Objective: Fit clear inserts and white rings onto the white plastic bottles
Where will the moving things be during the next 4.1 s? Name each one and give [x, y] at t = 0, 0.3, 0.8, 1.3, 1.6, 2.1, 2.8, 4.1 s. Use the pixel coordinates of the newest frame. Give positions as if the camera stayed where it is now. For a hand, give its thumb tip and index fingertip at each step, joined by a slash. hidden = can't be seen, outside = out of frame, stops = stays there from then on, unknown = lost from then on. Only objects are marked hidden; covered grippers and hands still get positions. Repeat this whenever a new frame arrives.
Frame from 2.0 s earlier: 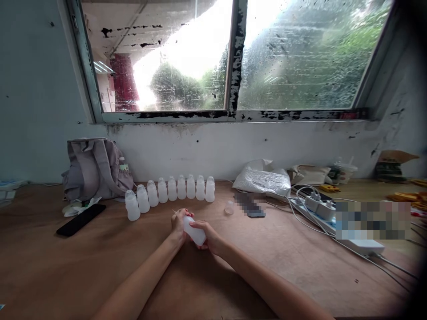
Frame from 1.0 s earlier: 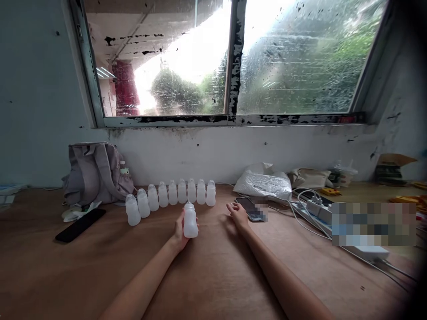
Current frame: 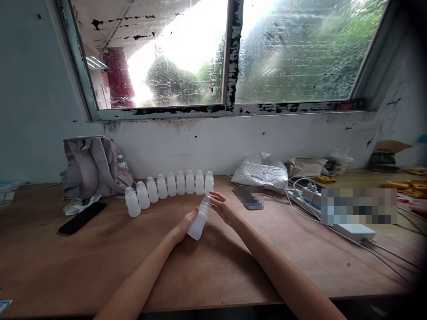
white plastic baby bottle: [197, 225] [199, 226] [199, 224] [198, 214] [196, 215] [197, 208] [221, 189] [218, 188]
clear bottle cap: [207, 202] [205, 203] [202, 203] [200, 201] [196, 201] [197, 196] [222, 179] [219, 178]
left hand: [198, 206]/[206, 217] [202, 210]/[205, 215] [208, 223]/[202, 215] [207, 221]/[201, 211] [203, 225]/[197, 212] [201, 224]/[195, 211] [201, 223]/[197, 213] [201, 223]/[197, 214]
right hand: [211, 199]/[209, 193] [209, 199]/[207, 197] [204, 201]/[205, 200] [203, 203]/[206, 201] [197, 206]/[197, 199] [195, 216]/[202, 194] [219, 198]/[224, 192] [218, 199]/[222, 191]

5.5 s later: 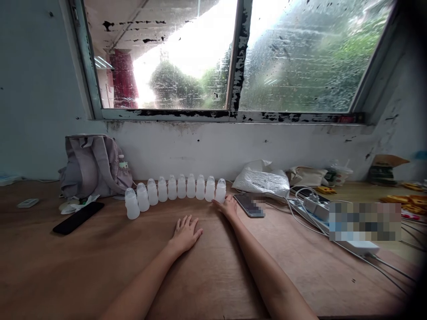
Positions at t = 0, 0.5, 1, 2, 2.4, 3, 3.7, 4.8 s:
white plastic baby bottle: [132, 205] [132, 205] [126, 204] [194, 219] [189, 231] [182, 239] [181, 216] [193, 221]
clear bottle cap: [130, 193] [130, 193] [122, 195] [204, 212] [203, 214] [210, 207] [213, 208] [216, 210]
white screw ring: [131, 196] [131, 196] [123, 198] [201, 214] [199, 218] [197, 228] [180, 203] [199, 214]
clear nipple insert: hidden hidden hidden hidden hidden [202, 223] [180, 195] hidden
left hand: [202, 230]/[198, 220] [162, 200]/[158, 192] [136, 197]/[121, 200] [201, 223]/[199, 211] [202, 228]/[200, 227] [192, 223]/[202, 235] [188, 211]/[184, 206] [195, 227]/[195, 215]
right hand: [215, 200]/[226, 196] [219, 199]/[221, 197] [215, 202]/[213, 201] [204, 203]/[208, 213] [203, 205]/[209, 215] [210, 199]/[210, 208] [212, 206]/[215, 203] [194, 207]/[204, 219]

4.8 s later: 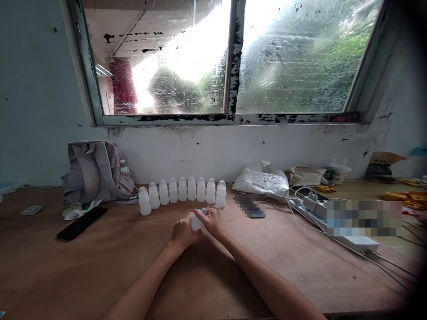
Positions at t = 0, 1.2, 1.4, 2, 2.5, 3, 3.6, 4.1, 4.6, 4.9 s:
white plastic baby bottle: [194, 223] [193, 229] [193, 229] [192, 228] [128, 209] [133, 210] stops
white screw ring: [200, 216] [197, 212] [197, 212] [199, 209] [199, 214] [195, 220] [193, 221] [188, 223] stops
clear nipple insert: hidden [200, 207] [199, 207] [202, 204] [202, 211] [198, 216] [196, 218] [193, 219] [189, 220] [187, 221]
left hand: [196, 229]/[196, 217] [200, 230]/[197, 225] [200, 231]/[197, 225] [201, 229]/[197, 224] [136, 203]/[123, 205] [140, 208]/[131, 206] [154, 206]/[148, 197] [192, 232]/[192, 217] [191, 230]/[191, 221] [190, 226]/[189, 219]
right hand: [195, 210]/[205, 221] [201, 202]/[202, 208] [201, 202]/[202, 208] [206, 199]/[202, 202] [203, 204]/[200, 208] [197, 210]/[195, 214] [191, 220]/[194, 215] [188, 223]/[191, 221] [188, 222]/[189, 223] [190, 221]/[187, 220]

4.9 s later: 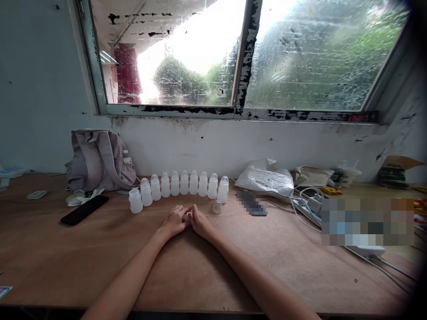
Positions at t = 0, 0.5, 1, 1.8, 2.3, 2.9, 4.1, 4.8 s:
white screw ring: [186, 216] [184, 214] [173, 206] [171, 205] stops
clear nipple insert: [188, 214] [189, 211] [196, 206] [193, 207] stops
white plastic baby bottle: [146, 194] [146, 194] [146, 194] [146, 194] [146, 194] [145, 191] [190, 217] [189, 218]
clear bottle cap: [144, 182] [144, 182] [144, 182] [144, 182] [144, 182] hidden hidden [199, 212]
white screw ring with clear nipple: [145, 186] [145, 186] [145, 186] [145, 186] [145, 186] hidden hidden [196, 214]
left hand: [190, 219]/[190, 213] [186, 218]/[186, 207] [171, 209]/[172, 209] [173, 211]/[175, 206] [173, 211]/[173, 203] [153, 182]/[149, 173] [183, 206]/[182, 209] [196, 223]/[192, 210]
right hand: [191, 214]/[188, 213] [193, 214]/[192, 209] [199, 210]/[198, 208] [199, 211]/[194, 210] [201, 211]/[194, 205] [202, 210]/[198, 199] [195, 206]/[195, 215] [197, 203]/[197, 212]

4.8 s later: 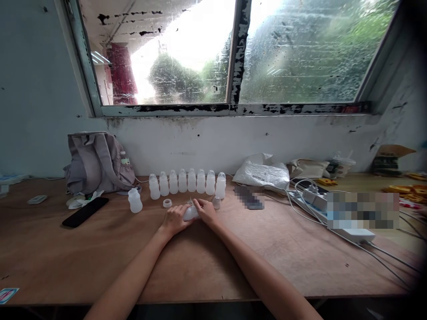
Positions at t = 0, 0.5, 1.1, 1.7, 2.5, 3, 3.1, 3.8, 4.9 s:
white plastic baby bottle: [187, 214] [184, 210] [183, 208] [177, 219] [164, 205] [165, 205] [165, 205] [171, 209] [189, 222]
clear bottle cap: [197, 208] [196, 207] [195, 204] [204, 200] [203, 204] [204, 205] [204, 205] [209, 202] [209, 200]
white screw ring with clear nipple: [194, 211] [193, 208] [191, 206] [189, 208] [166, 193] [166, 192] [166, 192] [173, 196] [195, 206]
left hand: [195, 219]/[191, 207] [191, 216]/[188, 203] [189, 212]/[188, 200] [186, 208]/[188, 217] [163, 193]/[170, 197] [164, 193]/[171, 198] [164, 193]/[171, 198] [167, 195]/[175, 198] [190, 205]/[202, 213]
right hand: [195, 200]/[195, 208] [197, 199]/[196, 209] [197, 195]/[195, 205] [209, 194]/[205, 202] [199, 201]/[204, 198] [209, 198]/[207, 196] [207, 200]/[206, 198] [211, 195]/[211, 189] [192, 197]/[187, 200]

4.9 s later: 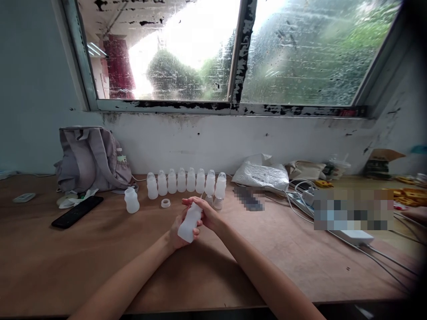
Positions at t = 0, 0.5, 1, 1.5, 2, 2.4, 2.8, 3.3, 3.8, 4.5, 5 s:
white plastic baby bottle: [189, 225] [184, 225] [187, 228] [184, 225] [188, 226] [189, 226] [191, 224] [189, 224] [182, 216] [170, 207] [144, 196]
white screw ring with clear nipple: [196, 208] [194, 208] [197, 211] [196, 210] [197, 208] [198, 208] [197, 207] [194, 207] [194, 202] [186, 215] [184, 218]
left hand: [191, 207]/[203, 216] [185, 204]/[199, 214] [189, 208]/[201, 221] [187, 205]/[198, 216] [188, 205]/[201, 212] [190, 207]/[199, 216] [189, 206]/[199, 216] [189, 207]/[191, 203] [184, 205]/[186, 197] [173, 205]/[170, 197] [149, 191]/[148, 186]
right hand: [194, 199]/[188, 202] [202, 195]/[201, 199] [199, 199]/[200, 199] [200, 199]/[200, 196] [203, 200]/[203, 194] [203, 204]/[201, 197] [204, 206]/[199, 201] [198, 208]/[196, 205] [198, 200]/[198, 200] [186, 218]/[183, 214] [187, 218]/[183, 214]

